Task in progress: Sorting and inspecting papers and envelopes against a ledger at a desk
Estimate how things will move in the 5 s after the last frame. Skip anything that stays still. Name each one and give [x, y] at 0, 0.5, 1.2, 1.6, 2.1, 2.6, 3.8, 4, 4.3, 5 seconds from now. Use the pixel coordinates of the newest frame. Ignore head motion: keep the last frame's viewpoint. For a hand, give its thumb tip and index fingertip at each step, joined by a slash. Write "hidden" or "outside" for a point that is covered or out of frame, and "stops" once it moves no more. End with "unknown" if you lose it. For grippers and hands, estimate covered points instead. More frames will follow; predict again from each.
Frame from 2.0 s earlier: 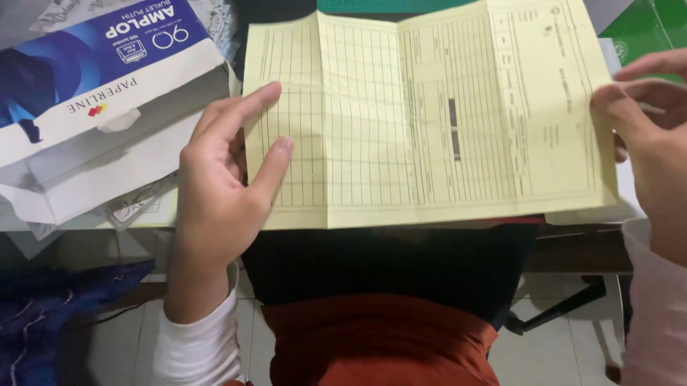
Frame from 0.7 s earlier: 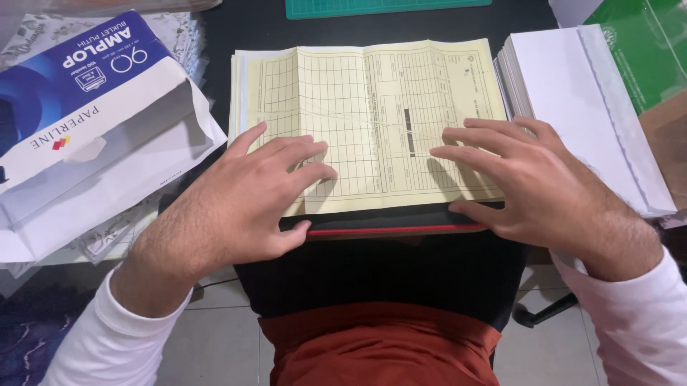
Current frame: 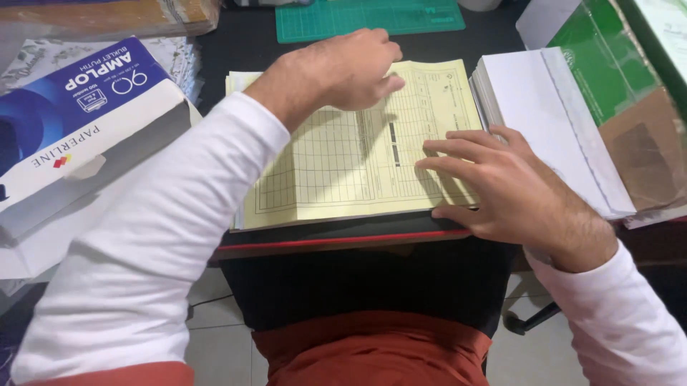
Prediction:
left hand: [403, 84]/[394, 58] [314, 113]/[314, 51] [341, 223]/[355, 152] [361, 178]/[332, 152] [365, 191]/[370, 131] [365, 192]/[368, 130] [326, 217]/[304, 97] [329, 218]/[305, 97] [331, 219]/[305, 96] [333, 220]/[326, 131]
right hand: [437, 215]/[420, 167] [438, 214]/[417, 172] [438, 211]/[422, 173] [422, 191]/[423, 178] [420, 180]/[433, 177] [364, 182]/[372, 125] [384, 202]/[416, 120] [373, 219]/[412, 118] [352, 218]/[361, 147] [378, 195]/[387, 149]

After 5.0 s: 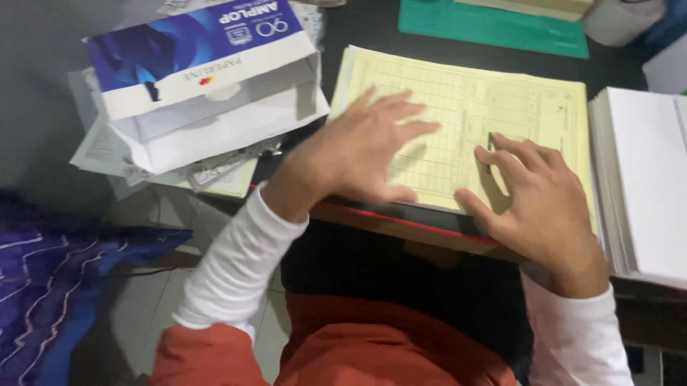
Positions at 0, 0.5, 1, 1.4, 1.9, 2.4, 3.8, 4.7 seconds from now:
white envelope: [225, 127] [225, 127] [222, 106] [254, 137] [430, 232] [456, 253] [456, 258] [445, 241]
left hand: [413, 205]/[430, 121] [245, 138]/[209, 100] [197, 119]/[210, 146] [247, 183]/[236, 178] [402, 266]/[367, 214] [413, 271]/[411, 248] [395, 261]/[395, 241] [387, 252]/[394, 235]
right hand: [461, 194]/[481, 154] [464, 187]/[485, 158] [464, 187]/[487, 157] [445, 203]/[442, 183] [437, 252]/[434, 259] [478, 264]/[475, 239] [478, 283]/[465, 312] [500, 272]/[480, 286]

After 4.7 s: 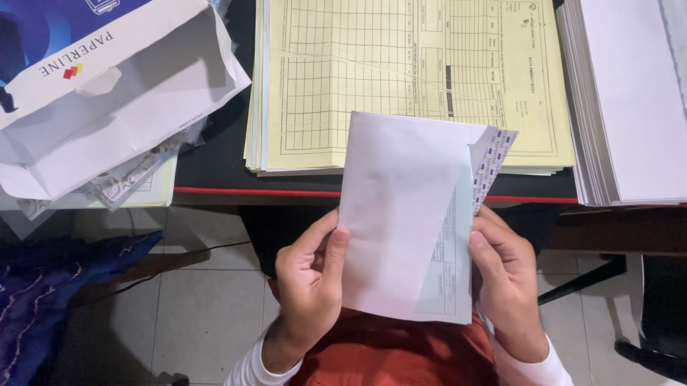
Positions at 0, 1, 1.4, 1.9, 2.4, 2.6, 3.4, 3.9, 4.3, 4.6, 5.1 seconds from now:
white envelope: [406, 209] [327, 90] [412, 127] [531, 101] [661, 93] [657, 88] outside [660, 74] stops
creased pale blue form: [451, 257] [559, 224] [439, 312] [512, 309] outside outside [635, 313] [630, 275] [607, 268] [506, 236] [446, 260]
left hand: [343, 235]/[350, 212] [283, 119]/[218, 64] [375, 166]/[343, 126] [492, 131]/[458, 75] [659, 91]/[575, 13] [609, 92]/[586, 12] outside/[675, 25] [686, 202]/outside [636, 243]/[625, 166] [487, 267]/[467, 258] [424, 334]/[405, 270]
right hand: [470, 232]/[452, 249] [559, 261]/[508, 222] [507, 304]/[505, 319] [619, 338]/[582, 348] outside outside/[677, 337] [673, 330]/[625, 326] [667, 302]/[654, 279] [638, 287]/[606, 265] [528, 258]/[536, 238] [451, 253]/[438, 246]

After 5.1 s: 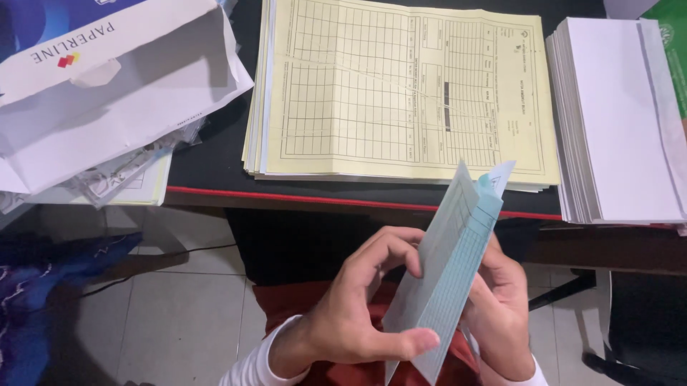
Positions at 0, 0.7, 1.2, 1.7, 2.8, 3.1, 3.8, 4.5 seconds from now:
creased pale blue form: [451, 268] [444, 110] [421, 86] [418, 83] [410, 91] [406, 94] [412, 94] [412, 94]
left hand: [435, 341]/[414, 276] [281, 110]/[280, 76] [298, 77]/[303, 36] [395, 139]/[401, 70] [420, 129]/[438, 74] [412, 122]/[409, 57] [397, 98]/[360, 21] [396, 104]/[341, 17]
right hand: [453, 262]/[440, 254] [578, 112]/[602, 141] [530, 90]/[583, 35] [432, 172]/[439, 116] [423, 180]/[432, 136] [423, 181]/[432, 138] [446, 205]/[466, 132] [414, 204]/[437, 152]

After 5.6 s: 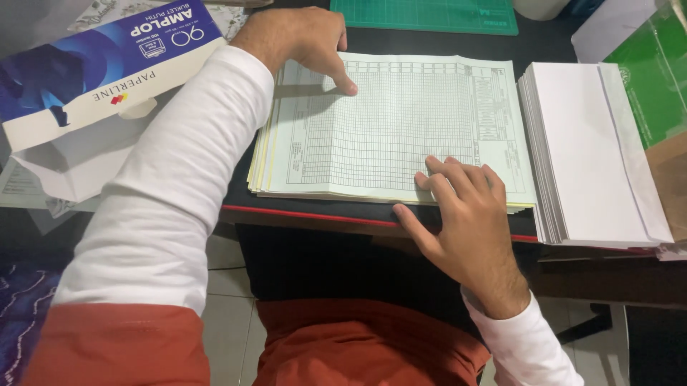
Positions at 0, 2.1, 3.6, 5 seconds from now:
creased pale blue form: [399, 129] [351, 146] [420, 168] [420, 168]
stack of paper forms: [395, 132] [342, 154] [409, 180] [409, 180]
stack of white envelopes: [590, 153] [590, 153] [601, 157] [510, 109]
left hand: [353, 95]/[337, 54] [290, 95]/[298, 80] [607, 91]/[562, 78] [446, 72]/[416, 33]
right hand: [399, 208]/[421, 186] [412, 201]/[407, 179] [635, 267]/[615, 254] [576, 201]/[588, 148]

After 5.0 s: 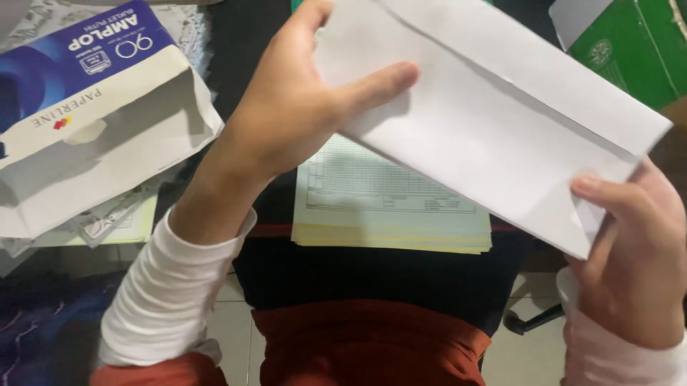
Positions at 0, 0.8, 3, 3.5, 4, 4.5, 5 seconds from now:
stack of white envelopes: [488, 107] [397, 114] hidden [397, 159] [347, 230] [385, 246] [278, 275]
blue and white envelope box: [86, 118] [86, 118] [86, 118] [86, 118] [86, 118] [86, 118] [197, 126]
left hand: [414, 75]/[379, 31] [336, 167]/[294, 96] [51, 182]/[9, 46] [145, 173]/[51, 29] [331, 252]/[303, 185] [166, 194]/[124, 109] [75, 144]/[89, 156]
right hand: [565, 200]/[575, 140] [455, 150]/[506, 87] unknown

